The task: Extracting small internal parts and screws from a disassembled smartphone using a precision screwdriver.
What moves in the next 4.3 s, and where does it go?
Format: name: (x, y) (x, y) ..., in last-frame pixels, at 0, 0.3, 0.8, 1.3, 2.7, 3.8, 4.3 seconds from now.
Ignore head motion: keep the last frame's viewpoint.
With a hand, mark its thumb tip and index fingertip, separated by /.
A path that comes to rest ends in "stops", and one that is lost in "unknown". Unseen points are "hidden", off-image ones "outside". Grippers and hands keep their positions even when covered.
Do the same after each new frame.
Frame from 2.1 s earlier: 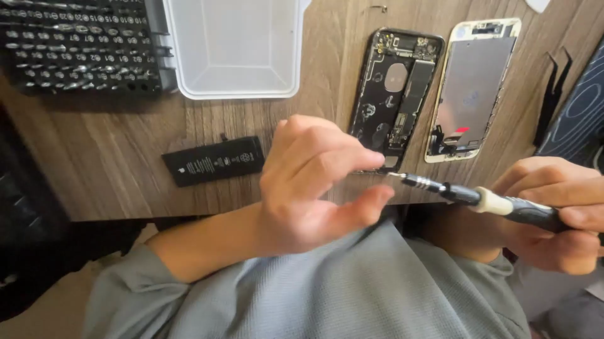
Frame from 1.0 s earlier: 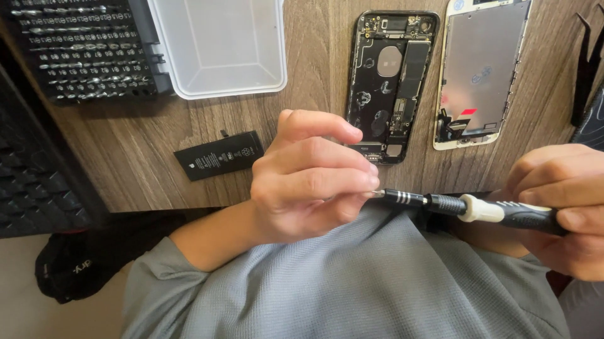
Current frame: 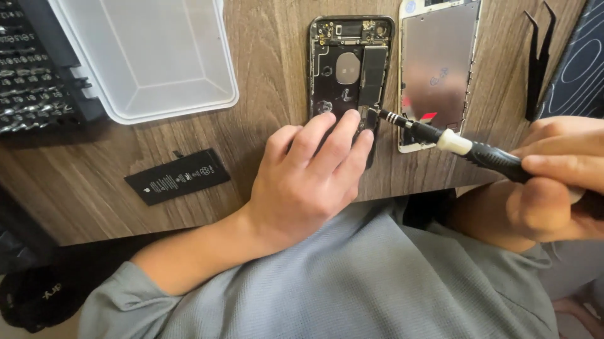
black and white precision screwdriver: (472, 151) (465, 154) (473, 164) (465, 160) (457, 152) (469, 140) (453, 161)
open black phone chassis: (349, 87) (346, 93) (344, 90) (345, 91) (345, 93) (335, 100) (334, 102)
left hand: (355, 154)/(368, 136) (365, 161)/(363, 141) (361, 151)/(359, 140) (365, 154)/(357, 140) (365, 153)/(360, 142) (354, 156)/(350, 149) (357, 149)/(342, 155)
right hand: (547, 177)/(533, 163) (531, 181)/(526, 171) (542, 203)/(543, 194) (529, 187)/(525, 190) (510, 185)/(517, 169) (504, 167)/(520, 146) (472, 192)/(489, 181)

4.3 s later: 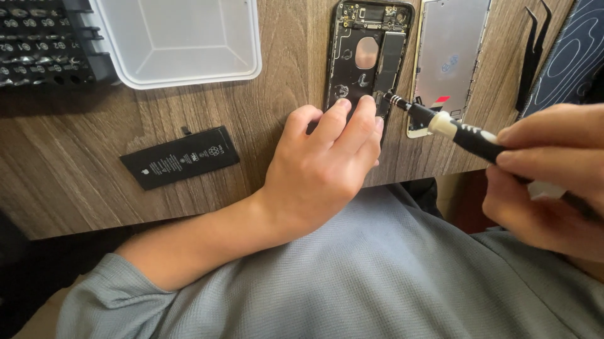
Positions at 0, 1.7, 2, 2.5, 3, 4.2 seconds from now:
black and white precision screwdriver: (472, 138) (494, 151) (483, 180) (477, 206) (455, 203) (458, 213)
left hand: (383, 125)/(365, 132) (385, 159)/(384, 128) (385, 163)/(377, 141) (374, 190)/(382, 180) (346, 207)/(354, 199) (360, 211)/(358, 208)
right hand: (488, 167)/(511, 155) (528, 177)/(557, 187) (557, 204)/(543, 215) (523, 223)/(543, 236) (550, 238)/(516, 214) (527, 236)/(517, 235)

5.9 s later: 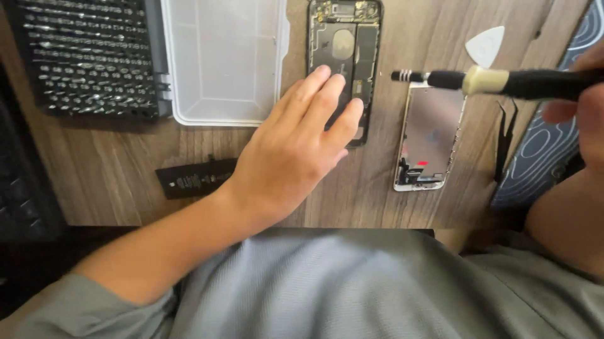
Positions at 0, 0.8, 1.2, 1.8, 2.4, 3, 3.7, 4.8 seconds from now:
black and white precision screwdriver: hidden (476, 80) (474, 77) (474, 76) (474, 77) (474, 78) (472, 67) (503, 97)
open black phone chassis: (343, 71) (354, 60) stops
left hand: (339, 135)/(355, 106) (354, 127)/(370, 91) (354, 124)/(369, 91) (355, 129)/(371, 91) (355, 128)/(371, 90) (355, 126)/(371, 90) (355, 127)/(370, 91) (363, 118)/(360, 95)

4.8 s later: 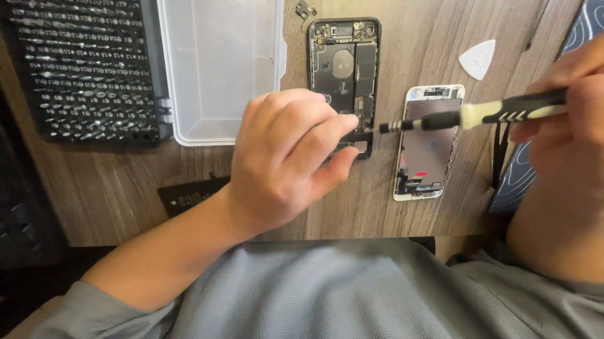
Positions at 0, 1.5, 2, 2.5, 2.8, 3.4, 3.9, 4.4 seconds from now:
black and white precision screwdriver: (491, 113) (472, 132) (469, 148) (469, 148) (469, 148) (473, 145) stops
left hand: (354, 143)/(351, 121) (348, 163)/(345, 155) (339, 183)/(337, 175) (335, 183)/(332, 176) (336, 178)/(333, 170) (346, 167)/(342, 156) (332, 158)/(337, 157) (334, 157)/(335, 164)
right hand: (584, 72)/(561, 77) (553, 93)/(526, 111) (550, 120)/(546, 115) (555, 126)/(548, 119) (556, 129)/(553, 123) (557, 121)/(522, 128) (568, 124)/(532, 121) (570, 127)/(532, 123)

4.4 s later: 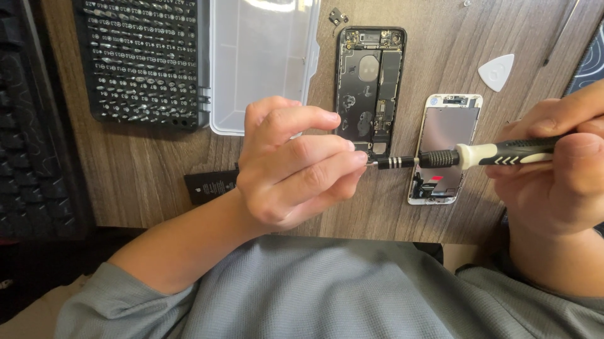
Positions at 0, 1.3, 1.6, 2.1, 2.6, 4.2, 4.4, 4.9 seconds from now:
black and white precision screwdriver: (491, 153) (490, 154) (489, 155) (491, 157) (487, 193) (480, 199) (480, 199) (486, 199)
left hand: (359, 151)/(359, 157) (353, 153)/(359, 157) (353, 150)/(360, 157) (358, 174)/(360, 167) (345, 172)/(353, 161) (346, 181)/(353, 171) (344, 181)/(350, 171) (346, 170)/(356, 154)
right hand: (583, 135)/(546, 133) (579, 139)/(546, 135) (579, 138)/(546, 136) (584, 137)/(547, 135) (584, 226)/(554, 183) (580, 236)/(569, 203) (577, 237)/(576, 200) (548, 231)/(542, 238)

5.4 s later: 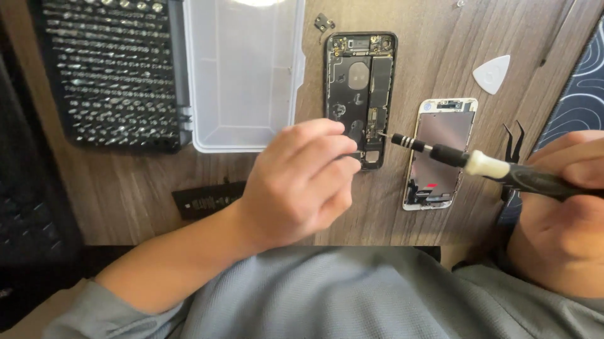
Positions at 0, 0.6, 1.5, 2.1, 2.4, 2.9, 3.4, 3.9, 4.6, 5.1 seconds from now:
black and white precision screwdriver: (495, 169) (461, 159) (456, 160) (455, 159) (455, 159) (451, 160) (452, 160) (455, 157) (453, 137) (475, 137)
open black phone chassis: (360, 100) (351, 93) (350, 92) (351, 91) (352, 92) (353, 93) (355, 93) stops
left hand: (346, 167)/(351, 163) (357, 152)/(365, 134) (358, 140)/(362, 117) (357, 139)/(362, 117) (359, 140)/(363, 118) (359, 141)/(364, 118) (360, 141)/(365, 120) (359, 141)/(366, 120) (362, 144)/(367, 125) (354, 153)/(369, 125)
right hand: (598, 208)/(569, 187) (519, 187)/(536, 192) (514, 185)/(526, 202) (512, 187)/(528, 197) (509, 188)/(525, 196) (497, 190)/(528, 193) (494, 184)/(529, 191) (494, 173)/(540, 203) (464, 150)/(510, 135) (534, 136)/(517, 153)

